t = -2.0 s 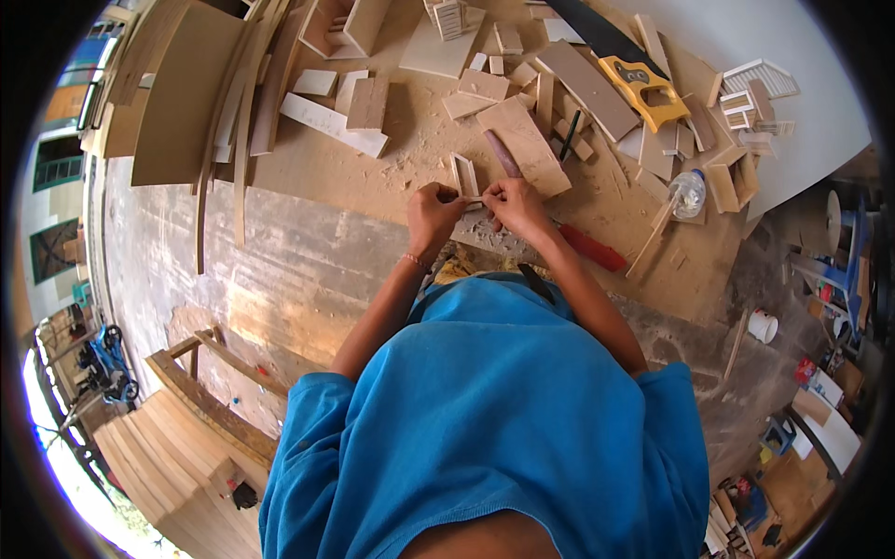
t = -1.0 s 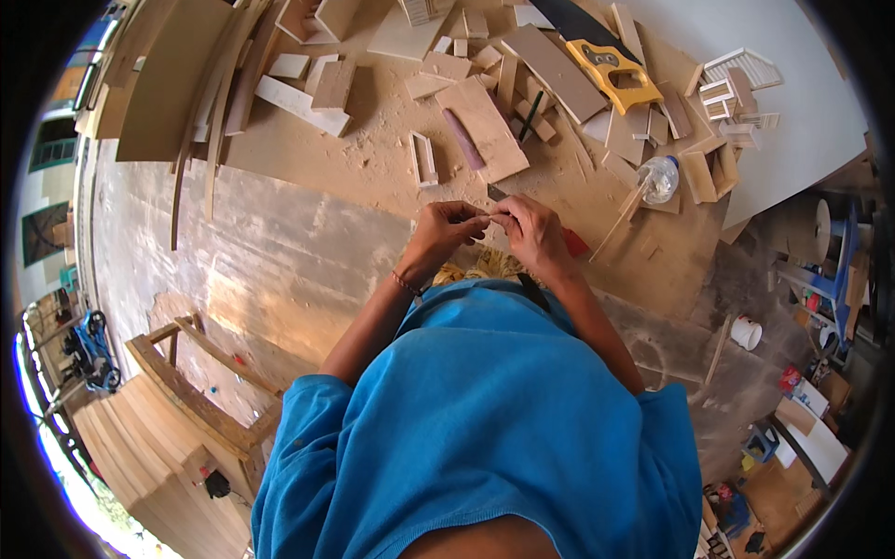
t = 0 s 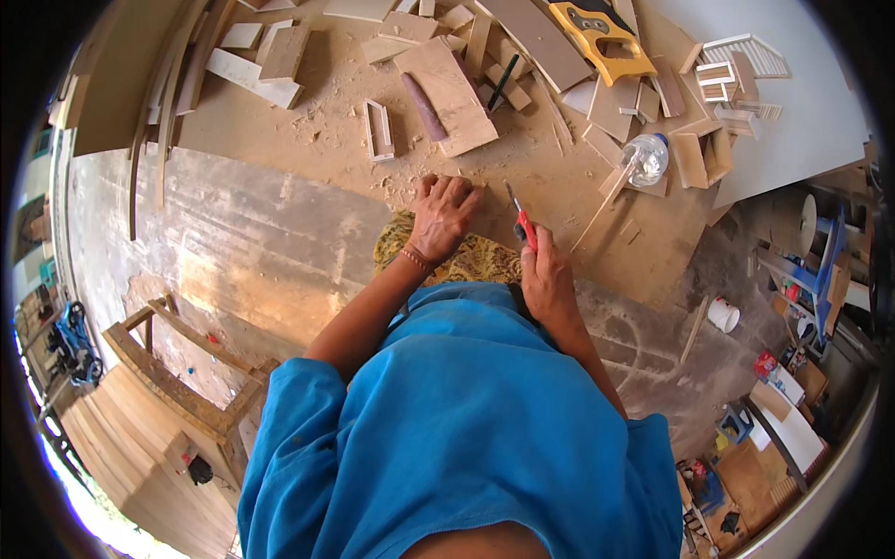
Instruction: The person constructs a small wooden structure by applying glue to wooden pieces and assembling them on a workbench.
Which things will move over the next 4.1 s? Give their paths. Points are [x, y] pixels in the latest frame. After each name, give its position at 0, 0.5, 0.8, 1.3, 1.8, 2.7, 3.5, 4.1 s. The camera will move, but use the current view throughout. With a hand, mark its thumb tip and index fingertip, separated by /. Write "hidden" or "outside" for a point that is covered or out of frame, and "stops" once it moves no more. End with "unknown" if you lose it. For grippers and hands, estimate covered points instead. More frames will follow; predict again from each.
red-handled knife: [524, 224] [507, 227] [506, 226] [498, 229] [507, 240] [501, 234] [499, 225] [501, 221]
right hand: [525, 243]/[530, 223] [501, 240]/[518, 246] [500, 241]/[515, 245] [490, 243]/[508, 246] [494, 248]/[513, 246] [497, 244]/[514, 240] stops

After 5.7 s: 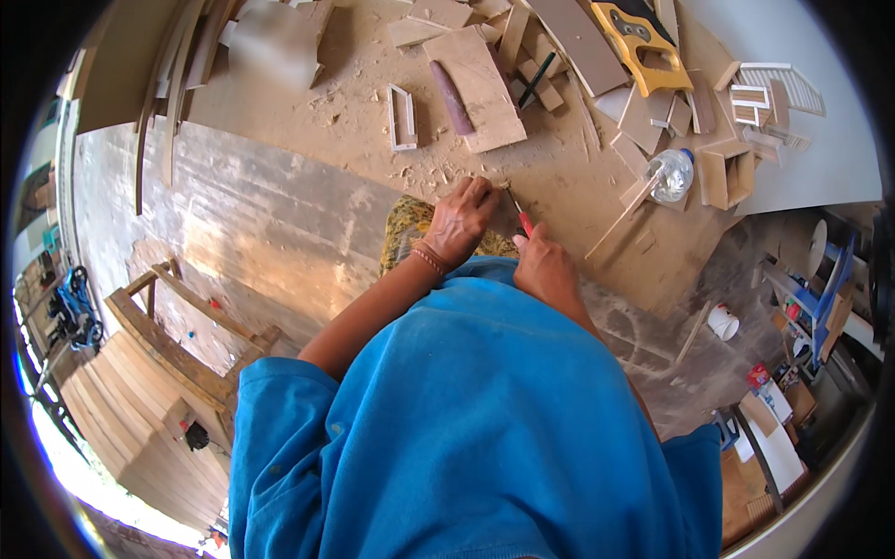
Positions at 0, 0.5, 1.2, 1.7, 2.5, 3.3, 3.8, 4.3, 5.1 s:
small thin wooden strip: [501, 186] [505, 188] [500, 186] [492, 189] [455, 142] [484, 138] [494, 150] [504, 161] [548, 158]
red-handled knife: [524, 221] [535, 218] [534, 224] [547, 187] hidden [565, 214] stops
wooden sanding block with purple sandpaper: [474, 88] [474, 88] [474, 88] [474, 88] [473, 85] [473, 89] [502, 126] [525, 159] [579, 95]
left hand: [484, 212]/[497, 192] [489, 216]/[502, 196] [487, 208]/[495, 192] [488, 193]/[488, 175] [456, 146]/[454, 141] [482, 143]/[485, 148] [485, 143]/[489, 147] [513, 160]/[515, 164] [552, 159]/[563, 155]
right hand: [515, 237]/[536, 240] [525, 236]/[545, 239] [528, 236]/[540, 240] [537, 206]/[558, 200] [489, 127]/[506, 93] [483, 117]/[475, 74] [502, 143]/[506, 103] [525, 169]/[529, 126] [619, 178]/[644, 182]

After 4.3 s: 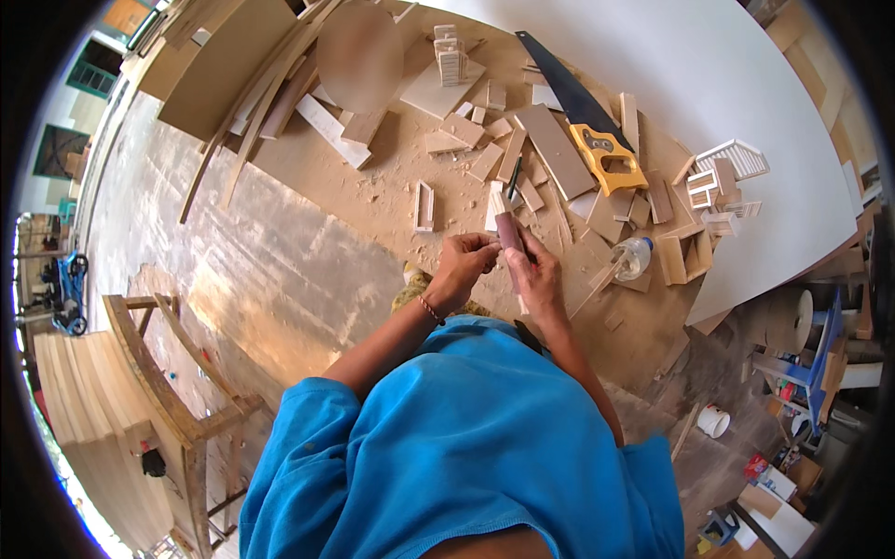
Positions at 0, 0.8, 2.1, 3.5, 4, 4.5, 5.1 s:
small thin wooden strip: [495, 245] [529, 245] [619, 223] [536, 227] [533, 219] [533, 218] [526, 211]
wooden sanding block with purple sandpaper: [509, 238] [550, 191] stops
long wooden glue applicator stick: [594, 288] hidden [627, 293] [577, 239] [574, 235] [572, 227] [564, 224]
left hand: [502, 243]/[503, 248] [531, 245]/[540, 244] [617, 235]/[627, 217] [541, 253]/[542, 211] [538, 235]/[538, 196] [537, 235]/[539, 200] [538, 238]/[537, 211]
right hand: [509, 247]/[515, 218] [589, 267]/[610, 268] [625, 326]/[627, 313] [611, 263]/[606, 245] [606, 254]/[605, 239] [612, 253]/[605, 233] [593, 246]/[593, 231]

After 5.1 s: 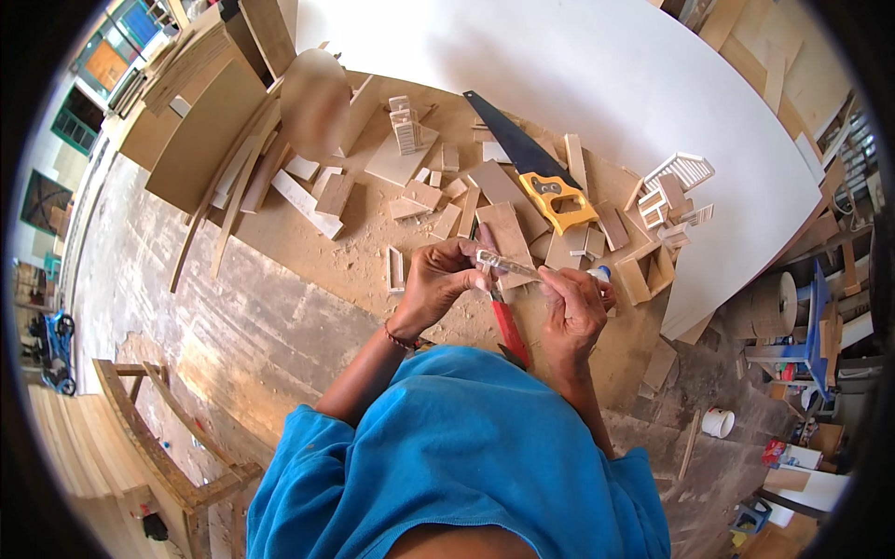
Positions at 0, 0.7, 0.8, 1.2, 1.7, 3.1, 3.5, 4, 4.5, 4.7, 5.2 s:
long wooden glue applicator stick: [517, 268] [529, 268] [527, 274] [526, 272] [521, 276] [509, 278] [512, 285] [527, 282] [526, 294] [526, 290] [535, 272]
right hand: [545, 283]/[542, 270] [569, 288]/[556, 267] [568, 290]/[554, 273] [568, 289]/[554, 273] [556, 290]/[549, 275] [528, 295]/[534, 281] [531, 301]/[534, 290] [560, 298]/[556, 285] [566, 304]/[553, 292] [570, 302]/[561, 290] [569, 293]/[562, 278]

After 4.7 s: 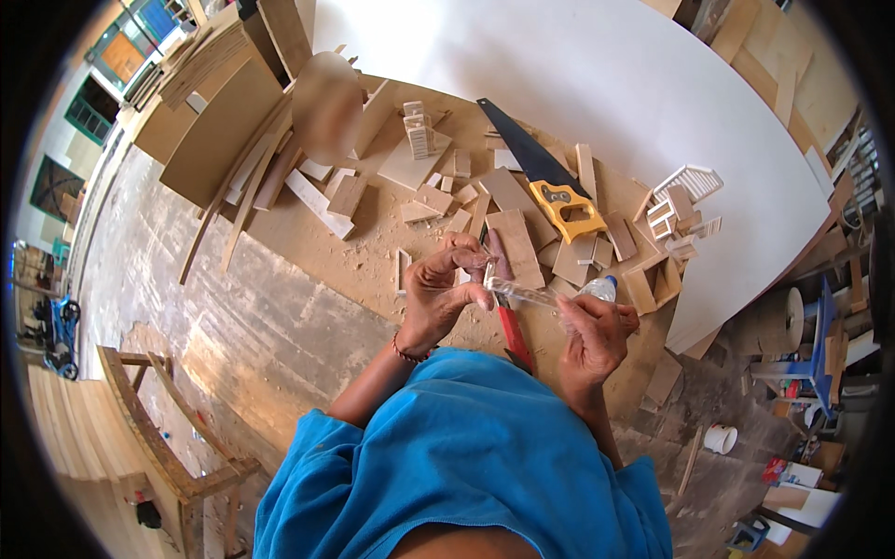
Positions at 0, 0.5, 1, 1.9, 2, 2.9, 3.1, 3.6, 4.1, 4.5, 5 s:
small thin wooden strip: [488, 275] [499, 269] [499, 274] [491, 267] [489, 266] [477, 266] [476, 261] [478, 256] [486, 260] [484, 262] [514, 254]
long wooden glue applicator stick: [530, 295] [540, 278] [544, 283] [541, 273] [535, 273] [515, 288] [531, 283] [510, 274] [526, 272] [523, 284] [564, 286]
left hand: [497, 302]/[485, 267] [503, 294]/[504, 260] [507, 297]/[503, 257] [477, 283]/[495, 262] [476, 282]/[493, 262] [479, 283]/[482, 251] [474, 279]/[479, 245] [466, 269]/[477, 253] [483, 279]/[483, 254] [488, 281]/[487, 252] [514, 262]/[515, 249]
right hand: [574, 308]/[565, 296] [573, 300]/[566, 284] [583, 300]/[573, 283] [569, 296]/[569, 279] [565, 297]/[562, 280] [542, 302]/[539, 296] [552, 300]/[553, 292] [529, 296]/[533, 283] [552, 298]/[551, 284] [543, 310]/[543, 295] [580, 317]/[582, 301]

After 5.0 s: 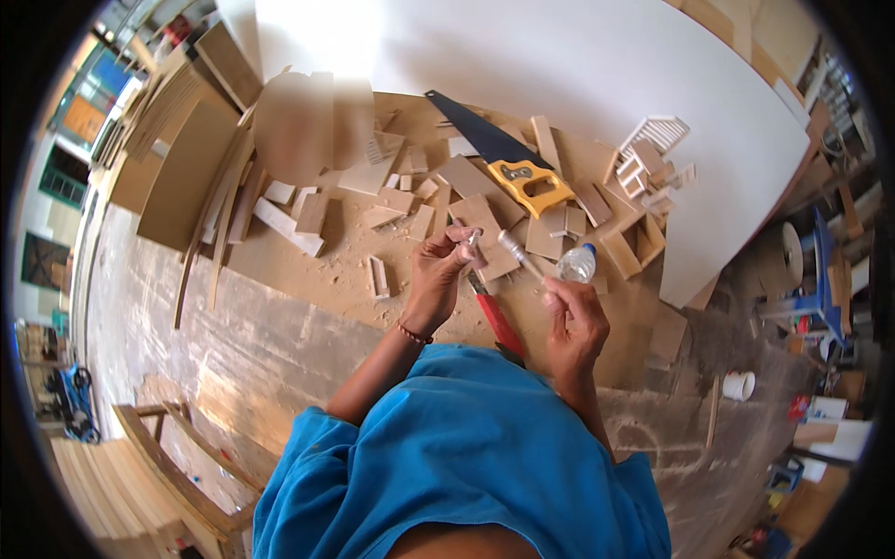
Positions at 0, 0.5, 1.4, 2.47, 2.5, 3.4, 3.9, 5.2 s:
small thin wooden strip: [471, 242] [561, 296] [435, 314] [401, 291] stops
long wooden glue applicator stick: [530, 264] [576, 304] hidden [557, 313] stops
left hand: [471, 250]/[473, 236] [566, 306]/[562, 290] [441, 316]/[431, 322] [375, 286]/[376, 294] [372, 284]/[374, 292] [385, 294]/[384, 297] stops
right hand: [553, 293]/[552, 276] [577, 330]/[582, 313] [539, 283]/[548, 276] [409, 290]/[410, 275] [410, 290]/[412, 277] [409, 296]/[411, 290] [407, 296]/[410, 289] [408, 292]/[416, 284]

